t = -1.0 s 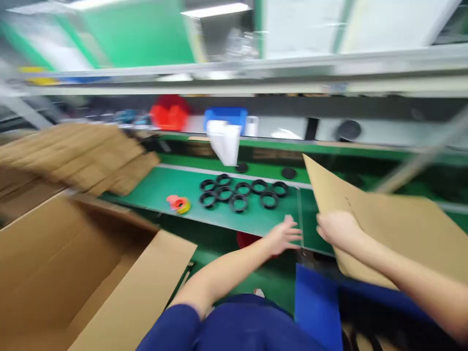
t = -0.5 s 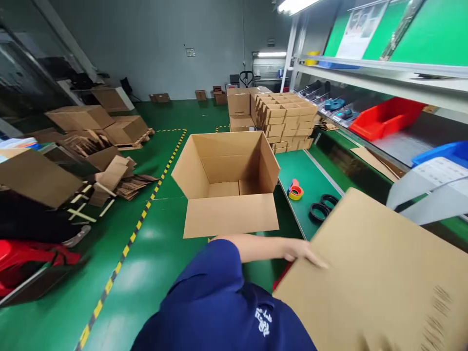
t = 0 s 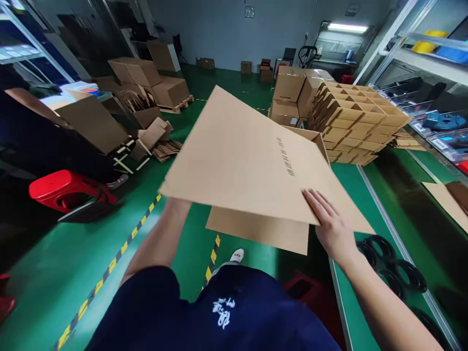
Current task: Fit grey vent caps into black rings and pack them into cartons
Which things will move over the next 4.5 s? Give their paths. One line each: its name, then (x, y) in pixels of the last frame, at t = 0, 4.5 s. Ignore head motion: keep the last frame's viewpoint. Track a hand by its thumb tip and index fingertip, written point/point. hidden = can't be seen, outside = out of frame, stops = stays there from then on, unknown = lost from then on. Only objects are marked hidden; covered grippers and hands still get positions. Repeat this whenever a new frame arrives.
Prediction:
flat cardboard sheet: (256, 166) (255, 184)
cardboard divider grid: (358, 102) (262, 183)
left hand: (186, 157)/(206, 160) (241, 175)/(235, 173)
right hand: (324, 221)/(307, 191) (292, 196)/(289, 200)

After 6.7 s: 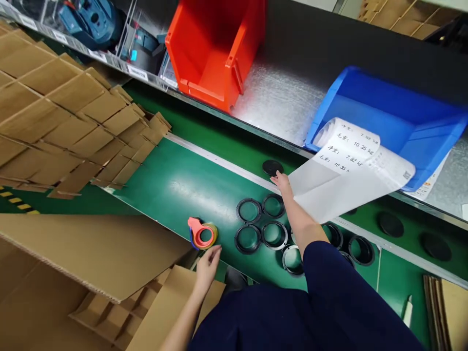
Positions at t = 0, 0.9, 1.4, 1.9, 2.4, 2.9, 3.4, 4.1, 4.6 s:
grey round vent cap: (272, 168) (256, 278) (261, 301) (261, 299) (263, 295) (258, 281) (260, 275) (260, 267) (247, 251)
left hand: (224, 252)/(222, 251) (240, 281)/(253, 264) (246, 310)/(262, 287) (242, 305)/(263, 286) (240, 303)/(260, 276) (233, 283)/(257, 262) (234, 273)/(261, 261) (237, 262)/(263, 258) (234, 249)/(251, 243)
right hand: (273, 168)/(272, 174) (278, 290)/(267, 263) (280, 333)/(268, 284) (287, 312)/(269, 285) (295, 319)/(267, 294) (300, 284)/(269, 276) (298, 274)/(270, 271) (294, 260)/(269, 255) (247, 274)/(242, 236)

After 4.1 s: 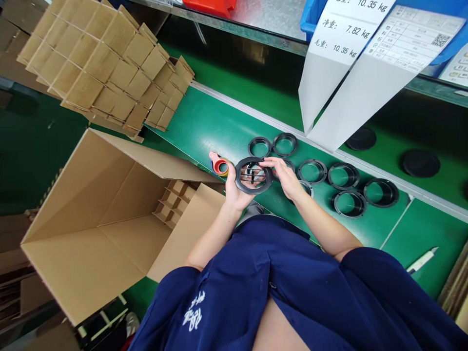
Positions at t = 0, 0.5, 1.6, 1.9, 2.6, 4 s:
grey round vent cap: (253, 175) (251, 175) (251, 140) stops
left hand: (231, 162)/(253, 163) (236, 167)/(253, 167) (243, 171)/(247, 167) (252, 174)/(256, 169) (239, 172)/(259, 170) (245, 166)/(265, 167)
right hand: (277, 162)/(259, 164) (247, 188)/(245, 161) unknown

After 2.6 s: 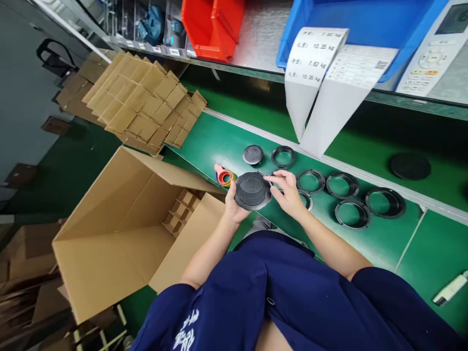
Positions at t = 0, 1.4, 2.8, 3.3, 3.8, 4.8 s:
grey round vent cap: (252, 189) (255, 185) (284, 154) stops
grey round vent cap: (409, 166) (409, 166) (386, 156) (276, 174) (240, 200) (240, 209)
left hand: (234, 178)/(253, 176) (243, 174)/(261, 175) (251, 184)/(256, 181) (267, 181)/(264, 173) (219, 190)/(240, 185) (218, 197)/(241, 193)
right hand: (269, 189)/(262, 183) (253, 193)/(252, 172) (394, 141)/(401, 142) (281, 177)/(287, 182) (250, 199)/(241, 192) (252, 215)/(240, 205)

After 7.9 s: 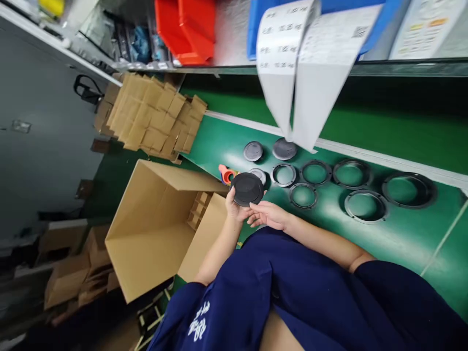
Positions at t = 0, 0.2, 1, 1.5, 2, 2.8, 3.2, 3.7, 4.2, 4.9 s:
grey round vent cap: (258, 175) (258, 175) (258, 175) (258, 175) (258, 175) (258, 181) (196, 225) (185, 227) (193, 220) (189, 220)
grey round vent cap: (247, 189) (234, 202) (227, 221) (245, 210) (272, 175) (275, 180) (222, 212) (189, 215) (198, 211) (196, 210)
black plastic ring: (258, 178) (258, 178) (258, 178) (258, 178) (258, 178) (259, 184) (195, 221) (185, 227) (194, 220) (189, 221)
black plastic ring: (284, 175) (284, 175) (284, 175) (284, 175) (284, 175) (278, 182) (225, 214) (189, 217) (199, 212) (197, 210)
left hand: (236, 185)/(246, 180) (216, 196)/(230, 191) (214, 206)/(232, 199) (236, 196)/(252, 195) (238, 201)/(246, 204) (268, 194)/(259, 170) (208, 226)/(189, 219) (191, 224)/(182, 224) (199, 217)/(192, 217) (196, 217)/(192, 217)
right hand: (245, 205)/(245, 217) (244, 210)/(247, 215) (243, 201)/(233, 205) (247, 224)/(243, 193) (266, 182)/(273, 163) (285, 188)/(271, 173) (237, 216)/(218, 200) (195, 221)/(187, 212) (202, 216)/(197, 210) (199, 221)/(200, 221)

